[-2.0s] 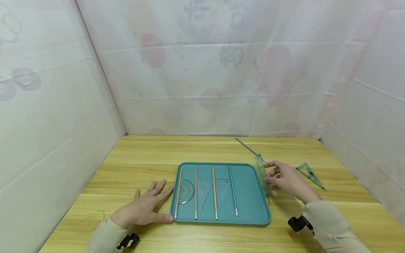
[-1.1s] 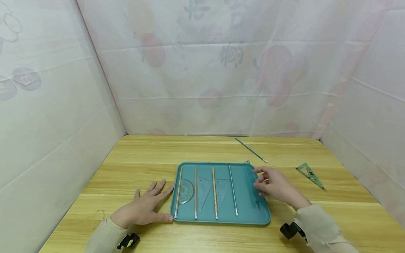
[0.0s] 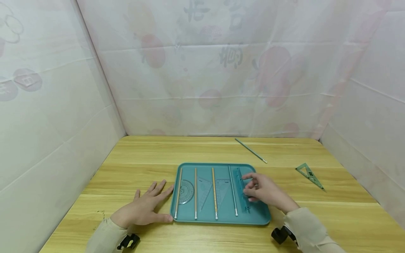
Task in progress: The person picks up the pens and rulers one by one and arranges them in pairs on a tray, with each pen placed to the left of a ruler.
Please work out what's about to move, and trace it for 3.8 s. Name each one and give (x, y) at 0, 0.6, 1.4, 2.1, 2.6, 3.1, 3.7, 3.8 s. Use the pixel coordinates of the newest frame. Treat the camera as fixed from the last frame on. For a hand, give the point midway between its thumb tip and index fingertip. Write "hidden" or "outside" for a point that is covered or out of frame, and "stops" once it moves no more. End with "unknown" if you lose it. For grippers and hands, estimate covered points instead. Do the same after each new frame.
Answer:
right hand: (249, 187) (247, 190) (246, 191) (247, 191) (247, 186) (251, 177) (255, 162) unknown

